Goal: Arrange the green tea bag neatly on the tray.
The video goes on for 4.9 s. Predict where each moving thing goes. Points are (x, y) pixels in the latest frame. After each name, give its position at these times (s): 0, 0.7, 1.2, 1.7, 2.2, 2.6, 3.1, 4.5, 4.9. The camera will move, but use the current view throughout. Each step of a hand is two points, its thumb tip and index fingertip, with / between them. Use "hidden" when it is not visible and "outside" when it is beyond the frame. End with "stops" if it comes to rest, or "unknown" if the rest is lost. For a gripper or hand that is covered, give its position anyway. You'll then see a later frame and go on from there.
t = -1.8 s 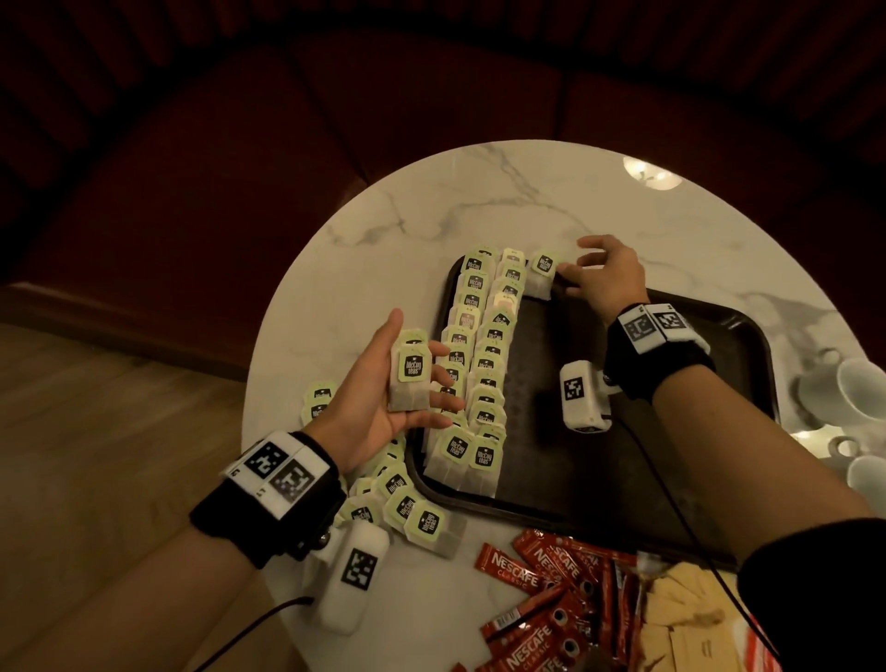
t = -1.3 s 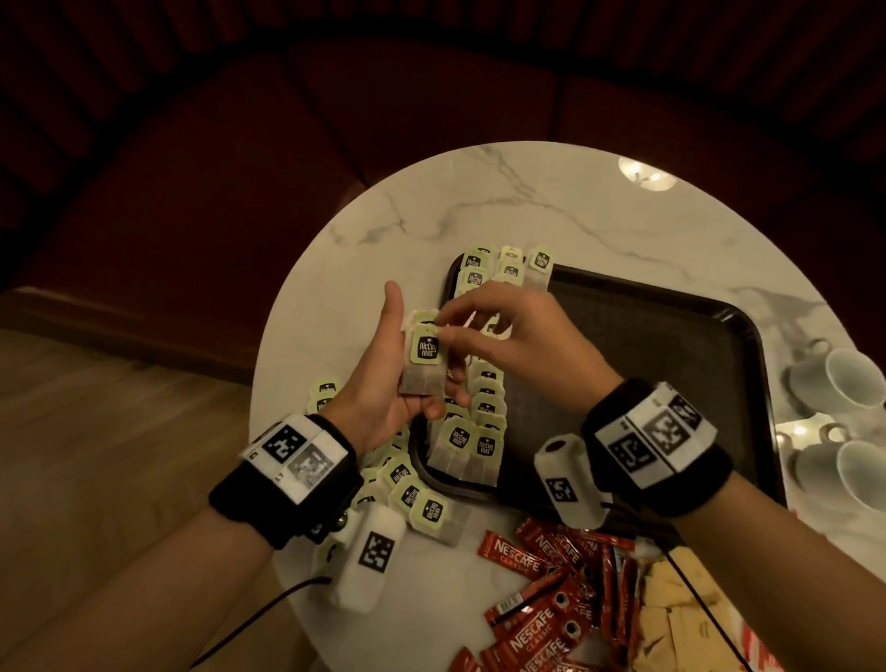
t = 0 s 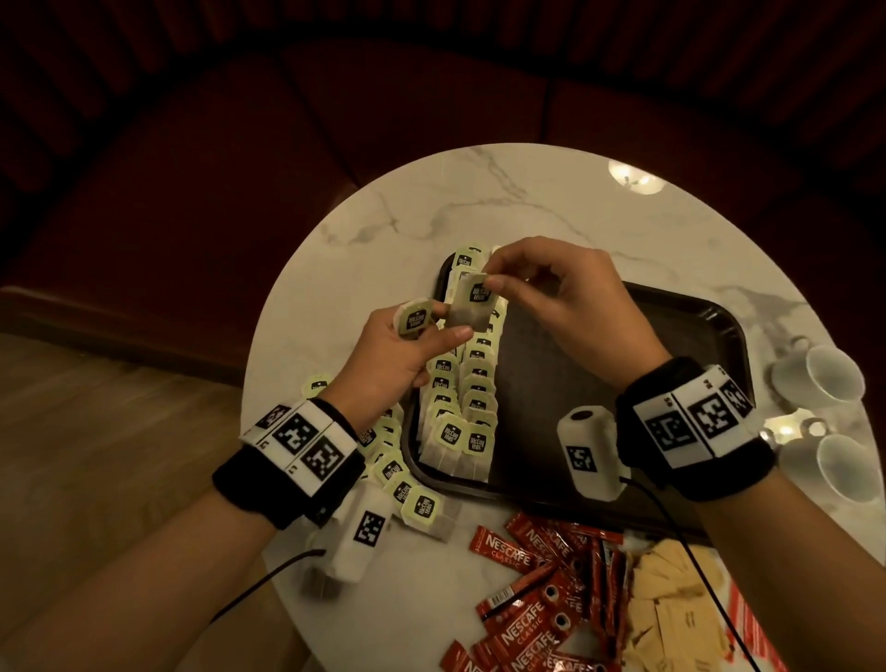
green tea bag: (473, 301) (534, 296) (528, 277) stops
green tea bag: (414, 321) (408, 339) (444, 346) (464, 326) (469, 318) (487, 296) (529, 304) (522, 307) (522, 307)
left hand: (465, 332)/(453, 321) (416, 350)/(423, 349) (448, 354)/(455, 349) (471, 354)/(473, 332) (473, 353)/(472, 329) (465, 352)/(460, 330) (343, 372)/(353, 367) (333, 549)/(317, 432) (339, 532)/(325, 439)
right hand: (490, 277)/(484, 271) (545, 282)/(542, 279) (547, 273)/(551, 257) (469, 326)/(460, 318) (474, 299)/(460, 291) (491, 276)/(481, 269) (532, 286)/(537, 282) (326, 537)/(320, 447) (326, 542)/(327, 454)

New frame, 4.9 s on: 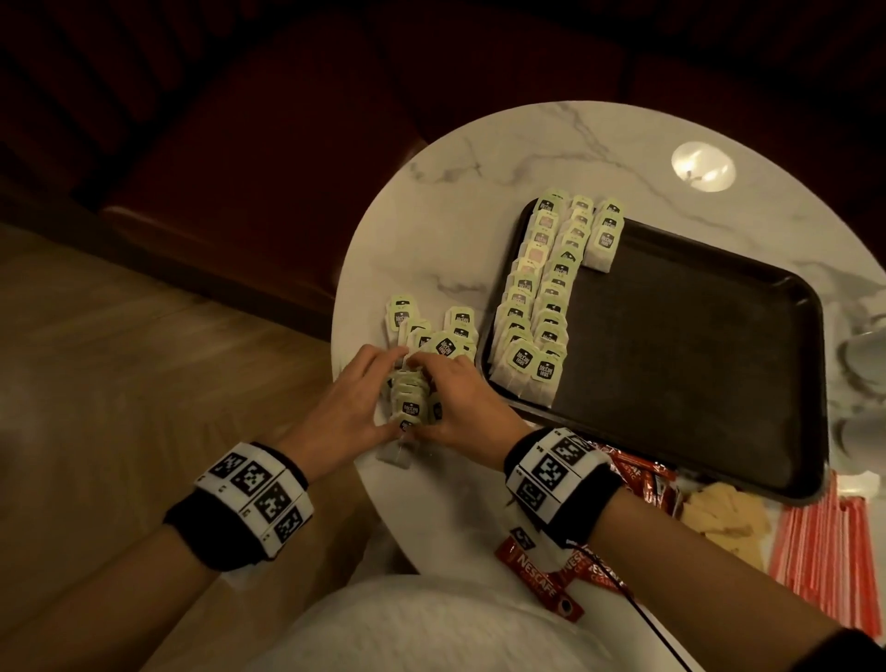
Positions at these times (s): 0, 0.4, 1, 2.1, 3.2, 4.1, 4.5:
bunch of green tea bags: (407, 403) (408, 405) (447, 354) (484, 292) (443, 249) (473, 259) (470, 259)
green tea bag: hidden hidden hidden hidden (527, 268) (541, 273) (604, 264)
left hand: (415, 428)/(410, 346) (405, 425)/(417, 351) (472, 405)/(478, 350) (510, 322)/(522, 302) (479, 227)/(487, 250) (532, 272)/(525, 266) (522, 268)/(519, 265)
right hand: (404, 433)/(408, 361) (397, 416)/(404, 387) (440, 378)/(440, 351) (491, 293)/(497, 264) (547, 295)/(542, 288) (556, 292)/(550, 276) (606, 283)/(596, 273)

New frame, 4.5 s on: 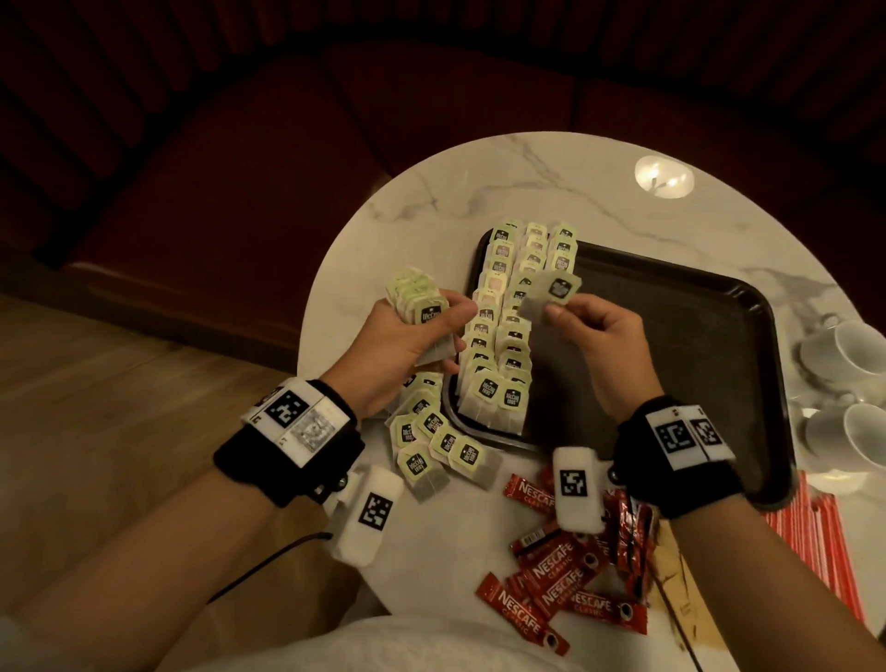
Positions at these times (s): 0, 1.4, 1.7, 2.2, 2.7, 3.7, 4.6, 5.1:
bunch of green tea bags: (418, 302) (417, 312) (430, 305) (433, 297) (420, 285) (418, 304) (440, 303) (437, 297)
green tea bag: (552, 294) (556, 283) (557, 279) (558, 269) stops
green tea bag: hidden hidden (448, 319) (456, 301) (489, 270) (556, 293) stops
left hand: (470, 307)/(469, 302) (456, 315)/(457, 320) (443, 271)/(474, 309) (426, 247)/(480, 287) (479, 299)/(478, 282) (448, 299)/(445, 307) (412, 250)/(479, 311) (406, 247)/(474, 288)
right hand: (558, 311)/(548, 301) (565, 291)/(573, 282) (537, 271)/(531, 261) (478, 298)/(471, 301) (498, 294)/(494, 276) (561, 308)/(562, 302) (503, 285)/(498, 286) (462, 309)/(462, 303)

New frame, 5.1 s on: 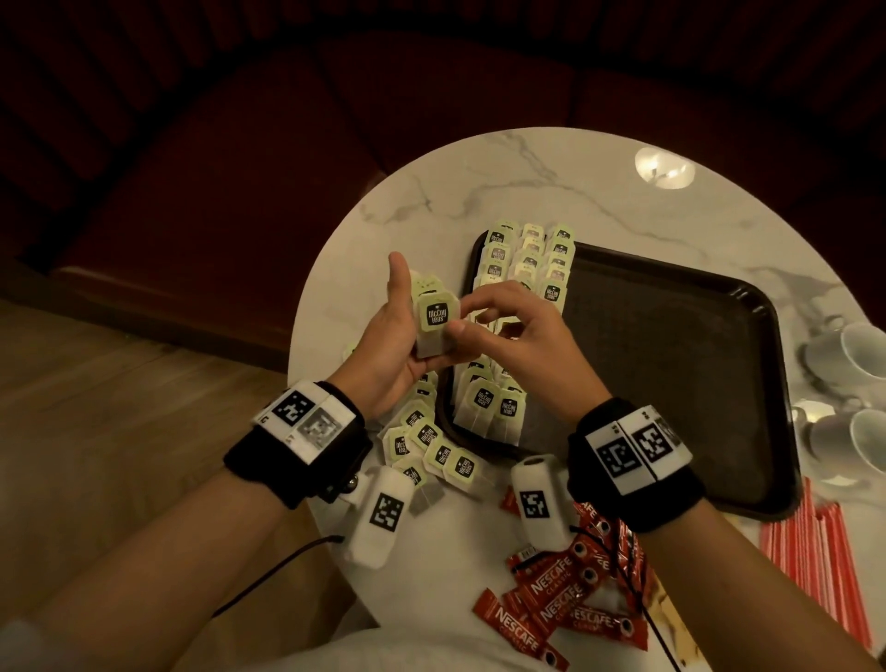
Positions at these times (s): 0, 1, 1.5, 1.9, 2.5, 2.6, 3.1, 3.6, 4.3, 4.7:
bunch of green tea bags: (429, 308) (407, 286) (412, 296) (411, 299) (424, 314) (428, 317) (426, 313) (395, 283) (421, 294) (434, 318)
green tea bag: (436, 323) (489, 291) (568, 308) (546, 318) (545, 321) (545, 321) (545, 321) hidden hidden hidden
green tea bag: hidden hidden hidden hidden (429, 323) (434, 324) (432, 336) (483, 296) (550, 305) (553, 327)
green tea bag: hidden hidden hidden hidden hidden hidden hidden (397, 285) (422, 296) (438, 329)
left hand: (395, 257)/(468, 296) (471, 295)/(465, 287) (455, 285)/(463, 300) (444, 278)/(458, 299) (398, 249)/(471, 313) (402, 252)/(477, 318) (399, 262)/(480, 310) (462, 286)/(453, 273) (472, 281)/(485, 301) (465, 298)/(472, 309)
right hand: (454, 322)/(454, 315) (497, 318)/(517, 298) (571, 325)/(575, 317) (546, 330)/(555, 324) (541, 295)/(540, 290) (507, 298)/(501, 295) (449, 333)/(454, 330) (496, 308)/(499, 304) (550, 331)/(554, 314) (552, 345)/(563, 339)

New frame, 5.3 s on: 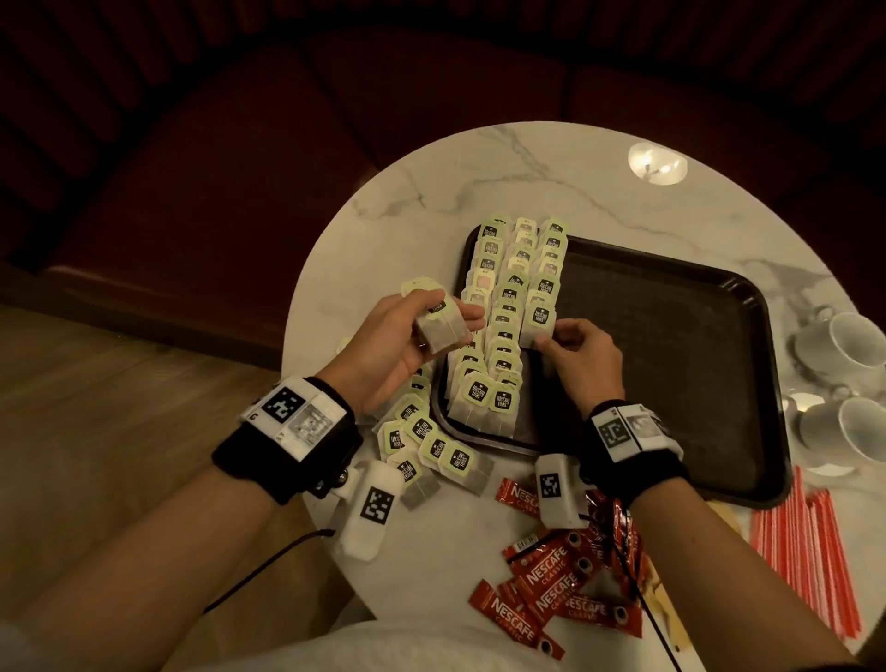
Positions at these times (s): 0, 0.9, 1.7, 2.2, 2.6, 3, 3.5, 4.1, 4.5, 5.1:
green tea bag: (443, 323) (485, 295) (513, 310) (514, 314) (547, 320) (540, 349) (534, 343) hidden hidden (536, 334)
green tea bag: hidden (414, 303) (449, 320) (450, 324) (427, 325) (428, 335) (432, 339) (463, 328) (506, 332) (538, 360)
left hand: (439, 295)/(471, 312) (475, 311)/(456, 297) (498, 330)/(499, 313) (496, 334)/(493, 312) (459, 326)/(463, 321) (434, 341)/(442, 326) (438, 344)/(447, 324) (476, 329)/(476, 319) (455, 318)/(459, 310) (429, 441)/(431, 415)
right hand: (541, 333)/(551, 325) (498, 318)/(500, 313) (532, 311)/(525, 297) (533, 316)/(525, 301) (560, 317)/(559, 304) (541, 343)/(548, 329) (540, 336)/(550, 323) (483, 349)/(481, 335) (512, 357)/(515, 343) (550, 373)/(546, 365)

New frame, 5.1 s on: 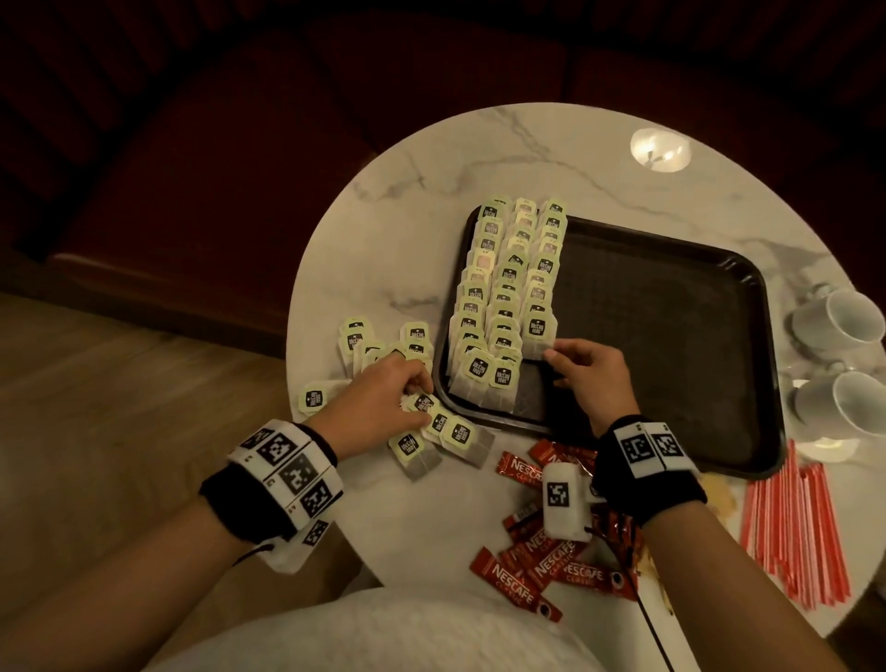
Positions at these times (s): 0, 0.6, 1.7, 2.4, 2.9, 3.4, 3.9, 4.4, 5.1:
bunch of green tea bags: (410, 446) (403, 440) (404, 442) (402, 413) (411, 419) (411, 351) (410, 317) (422, 317) (413, 310)
bunch of green tea bags: (454, 432) (454, 432) (447, 430) (457, 432) (450, 401) (461, 356) (451, 338) (456, 336) (470, 330)
left hand: (431, 415)/(433, 390) (414, 437)/(399, 390) (413, 444)/(405, 403) (412, 415)/(404, 404) (416, 425)/(414, 407) (424, 347)/(434, 352) (433, 302)/(452, 293) (447, 306)/(478, 299) (458, 302)/(459, 287)
right hand: (549, 350)/(545, 343) (473, 415)/(460, 388) (453, 425)/(424, 392) (453, 445)/(444, 425) (446, 418)/(443, 396) (456, 369)/(462, 339) (452, 346)/(457, 314) (452, 337)/(450, 307) (478, 349)/(492, 320)

